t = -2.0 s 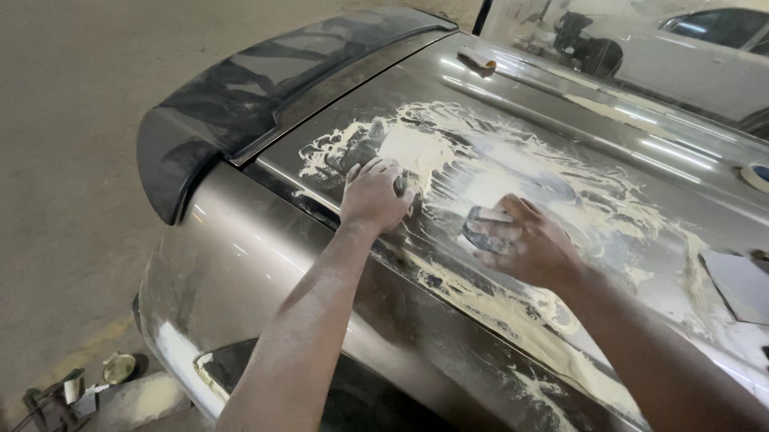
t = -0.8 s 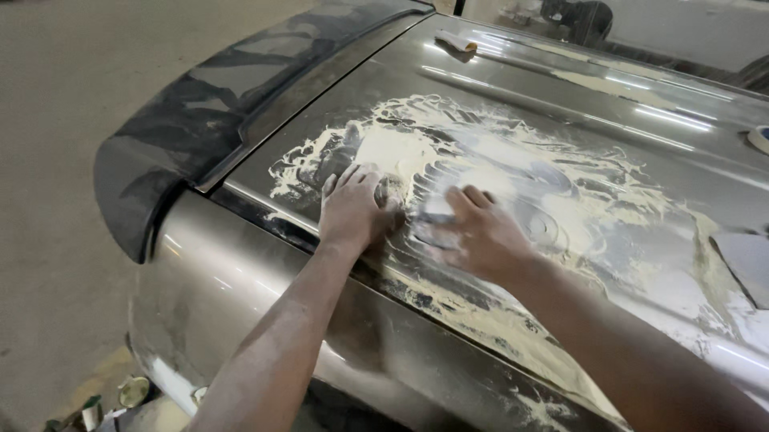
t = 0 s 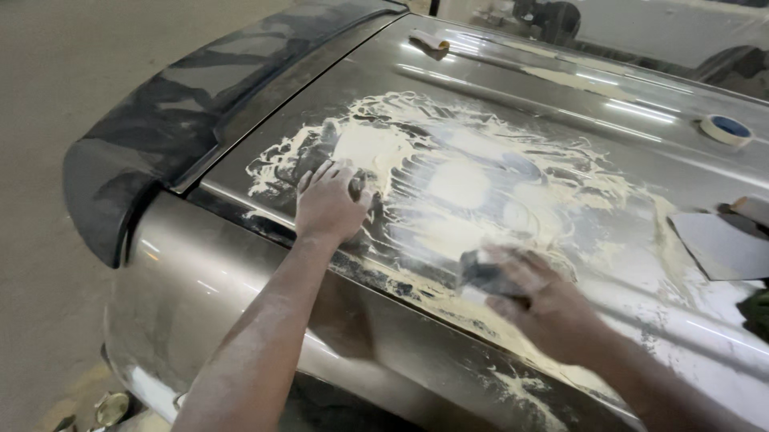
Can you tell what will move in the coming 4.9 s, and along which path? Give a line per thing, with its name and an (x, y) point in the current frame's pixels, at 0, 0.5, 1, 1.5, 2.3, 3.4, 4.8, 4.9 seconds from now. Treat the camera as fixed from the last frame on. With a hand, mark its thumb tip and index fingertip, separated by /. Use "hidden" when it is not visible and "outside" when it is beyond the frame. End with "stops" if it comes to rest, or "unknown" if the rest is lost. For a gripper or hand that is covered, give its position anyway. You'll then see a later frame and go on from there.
sanding block wrapped in sandpaper: (493, 276) (451, 271) (444, 284) (441, 287) (416, 278) (430, 265) (409, 280) (410, 279)
left hand: (366, 187)/(352, 165) (370, 191)/(355, 172) (366, 195)/(352, 176) (364, 199)/(347, 174) (420, 260)/(420, 221) (417, 309)/(446, 242) (405, 312)/(432, 284) (408, 314)/(435, 283)
right hand: (490, 300)/(487, 250) (445, 276)/(439, 258) (433, 300)/(435, 262) (425, 296)/(429, 261) (430, 242)/(437, 225) (488, 212)/(501, 197) (503, 225)/(508, 213) (490, 224)/(499, 216)

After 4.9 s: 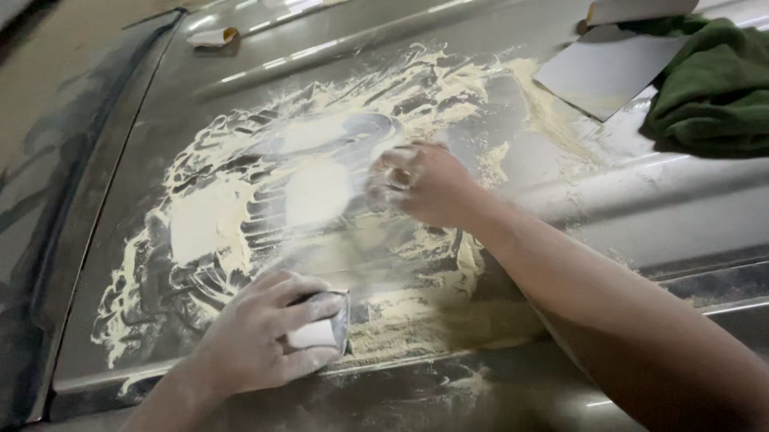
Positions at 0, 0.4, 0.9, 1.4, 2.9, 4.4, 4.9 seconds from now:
sanding block wrapped in sandpaper: (315, 322) (361, 298) (400, 289) (353, 302) (369, 301) (416, 301) (416, 298)
left hand: (334, 358)/(343, 304) (372, 340)/(387, 292) (418, 327)/(422, 277) (366, 334)/(376, 287) (378, 340)/(383, 290) (439, 340)/(431, 286) (441, 338)/(431, 281)
right hand: (368, 195)/(375, 177) (389, 187)/(391, 172) (384, 183)/(385, 164) (371, 184)/(375, 162) (418, 165)/(417, 151) (415, 168)/(417, 156) (408, 166)/(411, 151)

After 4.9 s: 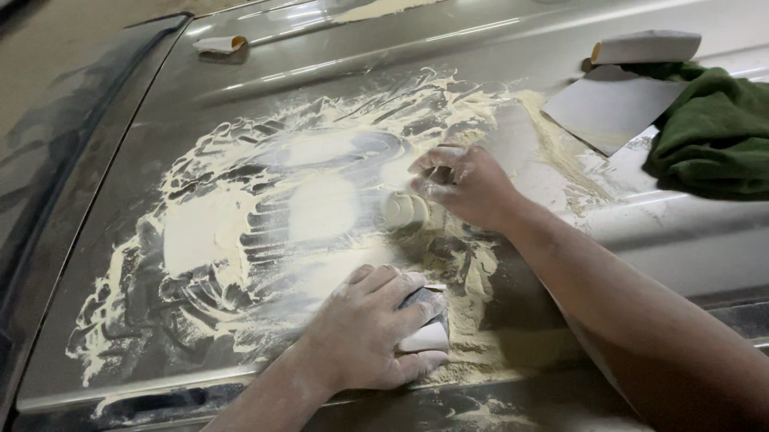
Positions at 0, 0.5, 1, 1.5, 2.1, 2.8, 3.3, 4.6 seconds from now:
sanding block wrapped in sandpaper: (418, 319) (418, 321) (308, 331) (352, 324) (354, 319) (277, 330) (331, 322) (269, 336)
left hand: (442, 362)/(434, 303) (441, 362)/(433, 303) (325, 369)/(334, 314) (370, 366)/(372, 313) (372, 355)/(366, 305) (305, 359)/(307, 311) (349, 353)/(360, 305) (294, 361)/(304, 319)

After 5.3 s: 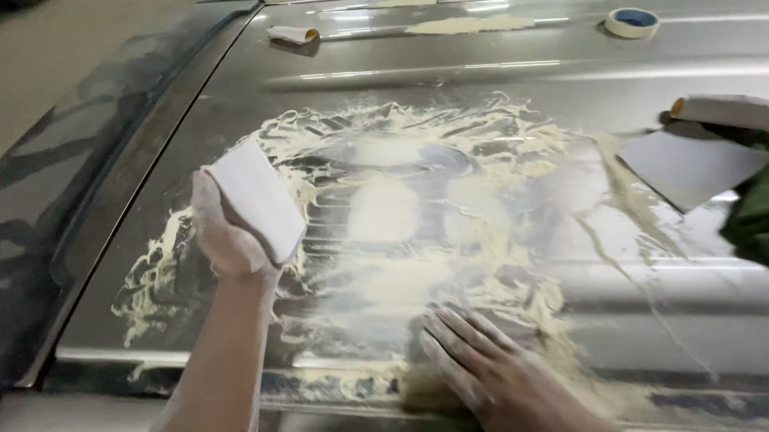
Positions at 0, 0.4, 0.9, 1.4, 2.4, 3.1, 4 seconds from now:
sanding block wrapped in sandpaper: (257, 202) (275, 200) (268, 204) (278, 207) (266, 202) (265, 207) (271, 211)
left hand: (190, 174)/(227, 151) (216, 176)/(245, 160) (204, 174)/(236, 157) (211, 175)/(251, 151) (193, 182)/(238, 154) (193, 180)/(235, 154) (204, 187)/(240, 165)
right hand: (445, 376)/(421, 324) outside/(333, 322) (450, 404)/(476, 302) (321, 414)/(369, 313) (374, 358)/(401, 273) (410, 383)/(446, 293) (382, 334)/(413, 261)

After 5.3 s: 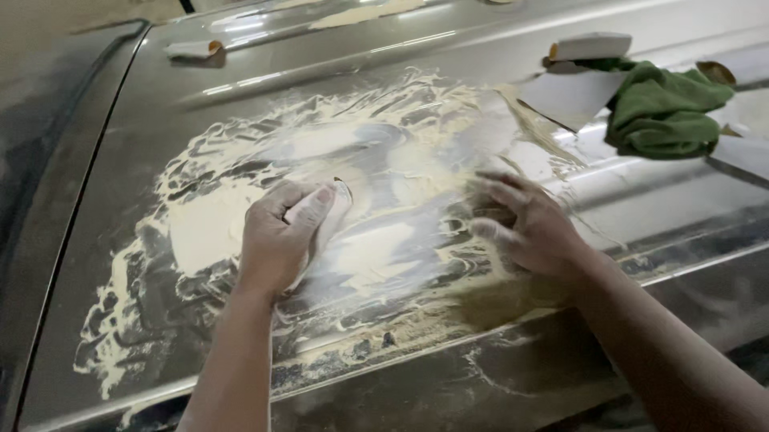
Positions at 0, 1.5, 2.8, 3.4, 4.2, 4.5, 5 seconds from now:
sanding block wrapped in sandpaper: (322, 218) (354, 201) (365, 194) (350, 201) (320, 210) (362, 196) (354, 201)
left hand: (326, 197)/(330, 195) (376, 221)/(371, 207) (385, 211)/(379, 200) (372, 217)/(365, 212) (342, 226)/(332, 217) (379, 214)/(370, 214) (378, 216)/(363, 213)
right hand: (468, 227)/(469, 183) (437, 188)/(440, 165) (442, 177)/(445, 161) (439, 176)/(439, 160) (426, 178)/(432, 157) (435, 171)/(439, 154) (426, 172)/(432, 156)

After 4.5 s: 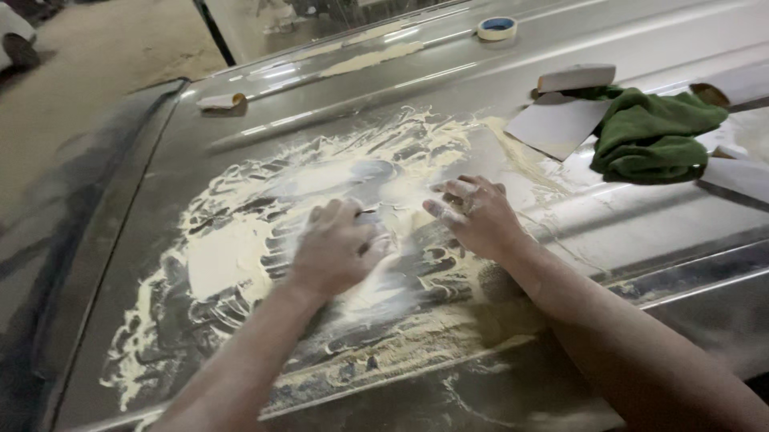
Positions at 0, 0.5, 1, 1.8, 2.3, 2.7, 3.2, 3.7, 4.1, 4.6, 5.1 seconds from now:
sanding block wrapped in sandpaper: (361, 230) (353, 235) (300, 250) (336, 241) (297, 248) (388, 224) (243, 282) (188, 275) (167, 286) (162, 275) (189, 273)
left hand: (376, 247)/(369, 247) (375, 248)/(362, 246) (326, 264)/(319, 247) (359, 257)/(353, 242) (313, 261)/(306, 248) (404, 241)/(396, 233) (261, 286)/(253, 263) (183, 262)/(171, 248) (156, 271)/(150, 260) (153, 262)/(145, 252) (206, 263)/(194, 256)
right hand: (428, 205)/(434, 189) (420, 206)/(428, 190) (423, 204)/(435, 186) (418, 204)/(428, 185) (435, 204)/(442, 187) (422, 205)/(430, 188) (423, 217)/(430, 191) (313, 334)/(339, 282) (359, 323)/(370, 257) (340, 362)/(349, 296) (273, 376)/(268, 296)

